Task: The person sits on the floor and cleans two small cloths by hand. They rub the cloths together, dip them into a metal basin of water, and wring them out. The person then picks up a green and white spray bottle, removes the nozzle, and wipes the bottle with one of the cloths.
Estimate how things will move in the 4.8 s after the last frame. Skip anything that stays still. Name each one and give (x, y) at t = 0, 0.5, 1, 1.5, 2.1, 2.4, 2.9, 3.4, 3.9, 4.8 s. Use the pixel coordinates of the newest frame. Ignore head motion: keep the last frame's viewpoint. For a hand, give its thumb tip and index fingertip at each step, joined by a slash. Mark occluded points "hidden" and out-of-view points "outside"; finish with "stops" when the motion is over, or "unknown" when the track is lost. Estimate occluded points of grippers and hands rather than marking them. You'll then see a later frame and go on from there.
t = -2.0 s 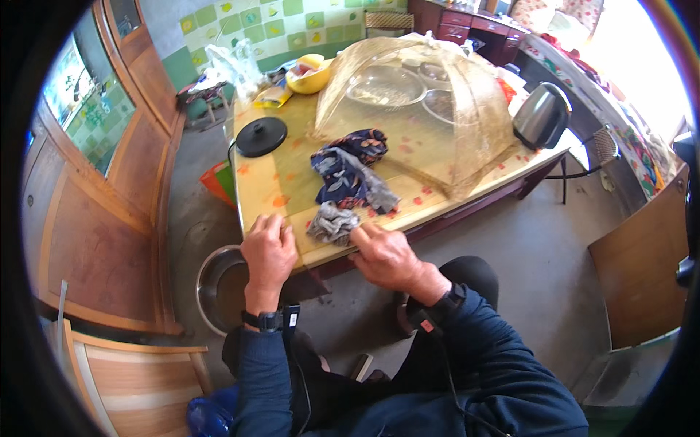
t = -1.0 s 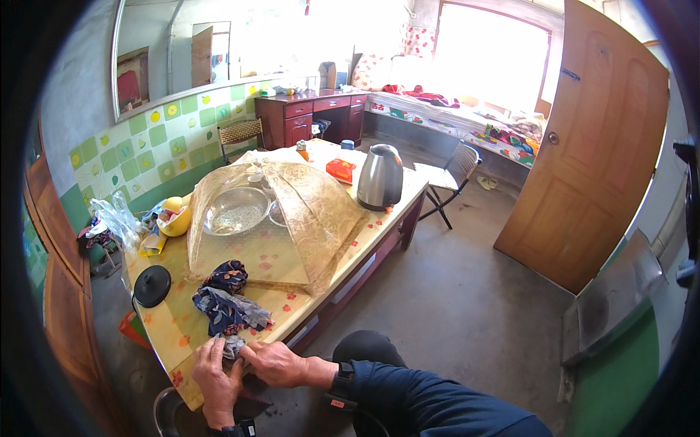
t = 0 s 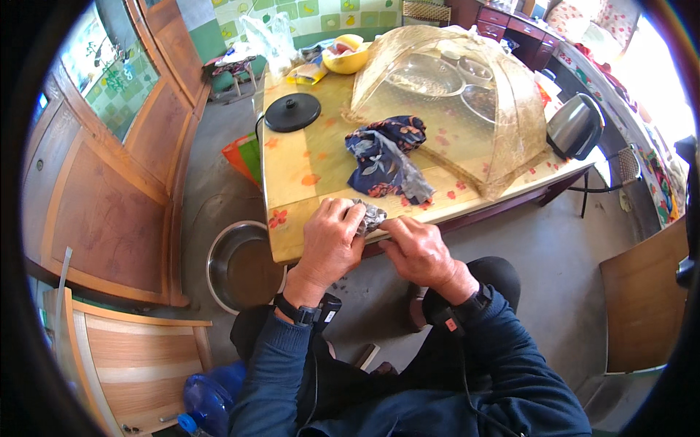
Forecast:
small grey rag: (370, 216) (286, 206) (269, 209) (259, 200) (257, 191) (260, 187) (241, 189) (239, 192) (311, 190) (370, 149)
navy floral cloth: (387, 160) (387, 160) (393, 163) (399, 163) (348, 184) (351, 171) (400, 148) (392, 158) (425, 150) (453, 153)
left hand: (356, 232)/(362, 209) (287, 217)/(277, 206) (277, 216)/(263, 206) (270, 206)/(262, 202) (259, 198)/(253, 190) (263, 193)/(256, 186) (247, 192)/(240, 190) (249, 194)/(240, 192) (309, 202)/(305, 186) (361, 156)/(359, 149)
right hand: (386, 245)/(384, 229) (407, 209)/(408, 180) (391, 157)/(392, 144) (403, 169)/(407, 151) (365, 208)/(360, 189) (367, 195)/(360, 168) (413, 149)/(420, 129) (401, 154)/(408, 139) (436, 146)/(444, 135) (462, 155)/(471, 143)

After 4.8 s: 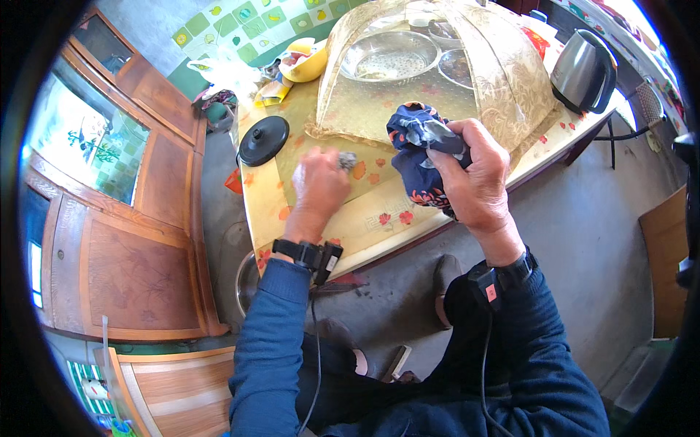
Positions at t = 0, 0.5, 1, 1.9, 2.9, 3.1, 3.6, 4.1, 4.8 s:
small grey rag: (346, 161) (341, 254) (343, 276) (306, 208) (321, 277) (301, 283) (292, 278) (316, 238) (360, 198)
navy floral cloth: (424, 153) (431, 151) (414, 156) (412, 158) (399, 170) (354, 172) (311, 181) stops
left hand: (340, 170)/(336, 163) (323, 264)/(331, 246) (337, 287)/(332, 271) (301, 221)/(296, 210) (324, 282)/(320, 262) (296, 291)/(298, 267) (277, 278)/(271, 259) (307, 242)/(298, 237) (360, 233)/(357, 214)
right hand: (437, 152)/(445, 133) (442, 149)/(451, 132) (421, 149)/(429, 133) (419, 150)/(430, 136) (405, 168)/(414, 152) (352, 174)/(364, 150) (325, 202)/(334, 182) (333, 269)/(326, 206) (373, 214)/(383, 182)

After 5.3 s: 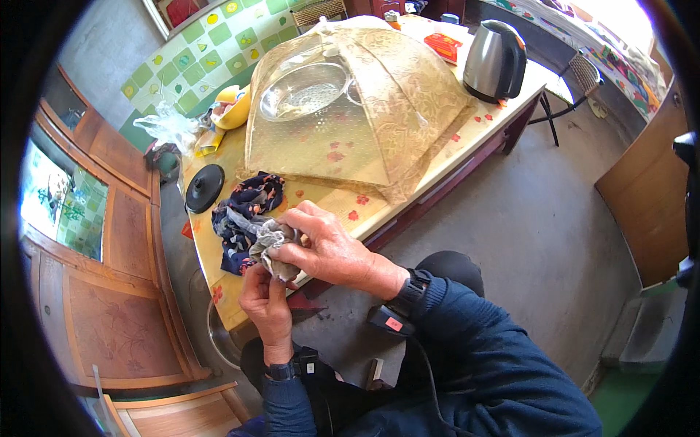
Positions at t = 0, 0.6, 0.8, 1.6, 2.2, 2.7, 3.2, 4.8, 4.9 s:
small grey rag: (275, 247) (275, 262) (268, 274) (244, 308) (210, 265) (246, 329) (198, 300) (345, 263) (338, 269)
left hand: (277, 271)/(276, 264) (259, 288)/(257, 288) (230, 299)/(230, 298) (182, 345)/(187, 346) (178, 350)/(183, 350) (171, 366)/(174, 365) (177, 354)/(185, 351) (246, 341)/(250, 342) (241, 342)/(246, 343)
right hand: (278, 254)/(283, 232) (276, 266)/(275, 245) (275, 275)/(267, 254) (250, 307)/(229, 295) (206, 261)/(202, 255) (246, 320)/(232, 319) (194, 298)/(187, 288) (346, 260)/(353, 252) (334, 267)/(341, 259)

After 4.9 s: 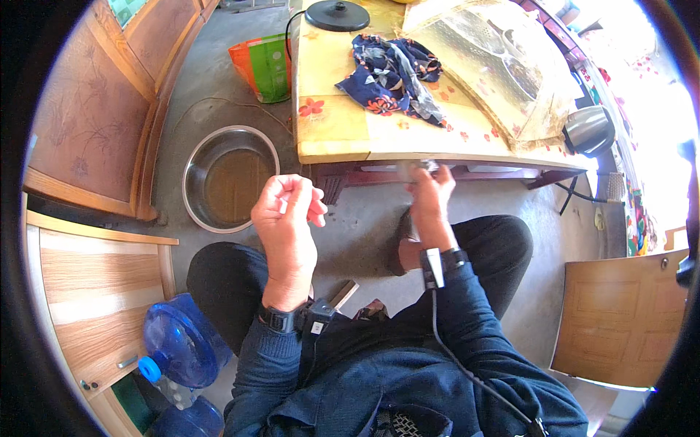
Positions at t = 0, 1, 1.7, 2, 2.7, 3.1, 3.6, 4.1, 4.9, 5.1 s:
small grey rag: (418, 170) (370, 175) (337, 194) (345, 184) (338, 212) (330, 201) (314, 199) (355, 190) stops
left hand: (304, 180)/(309, 185) (248, 177)/(254, 178) (223, 193)/(228, 193) (213, 201)/(222, 201) (214, 215)/(220, 217) (223, 209)/(227, 213) (290, 196)/(285, 198) (343, 231)/(336, 217) (509, 425)/(526, 407) (516, 428)/(530, 414)
right hand: (419, 167)/(425, 164) (377, 172)/(380, 172) (341, 189)/(339, 186) (346, 186)/(345, 177) (336, 207)/(337, 205) (332, 201)/(334, 193) (309, 206)/(312, 197) (356, 197)/(361, 187) (362, 199)/(364, 190) (362, 199)/(363, 189)

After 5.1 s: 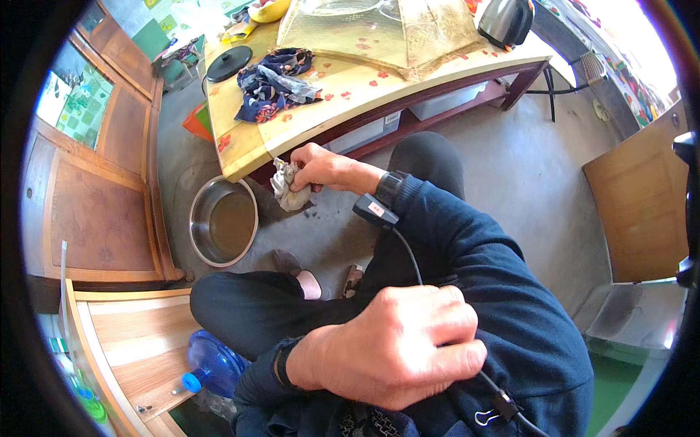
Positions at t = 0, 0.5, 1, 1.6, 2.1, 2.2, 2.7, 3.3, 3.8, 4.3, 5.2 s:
small grey rag: (288, 186) (289, 188) (288, 192) (284, 192) (284, 191) (285, 191) (289, 195) (287, 195) (284, 196) (285, 197) (290, 200)
left hand: (465, 378)/(474, 357) (510, 358)/(538, 337) (472, 330)/(511, 313) (440, 320)/(472, 303) (433, 324)/(459, 305) (441, 335)/(469, 304) (485, 392)/(520, 336) (492, 394)/(526, 337) (504, 375)/(529, 319) (513, 364)/(538, 304) (491, 386)/(513, 341)
right hand: (294, 188)/(294, 181) (294, 191)/(294, 182) (292, 196)/(293, 184) (290, 197)/(289, 182) (290, 196)/(289, 183) (291, 196)/(290, 183) (293, 199)/(292, 187) stops

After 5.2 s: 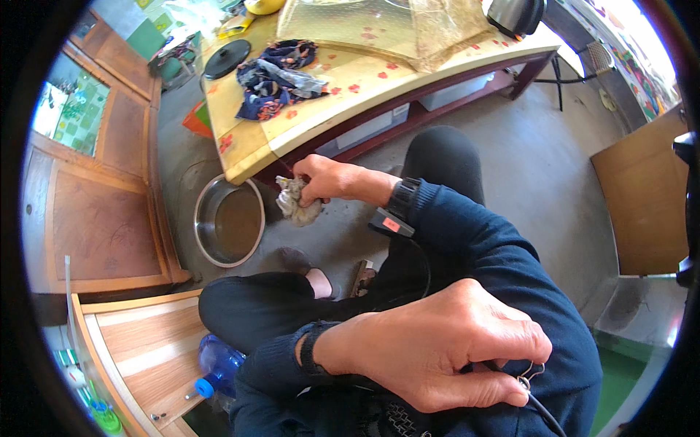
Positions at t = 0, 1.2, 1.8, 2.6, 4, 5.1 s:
small grey rag: (297, 200) (299, 200) (302, 202) (303, 201) (299, 186) (298, 189)
left hand: (513, 406)/(537, 362) (496, 417)/(503, 381) (486, 420)/(477, 406) (487, 423)/(512, 392) (452, 354)/(454, 345) (455, 394)/(484, 343)

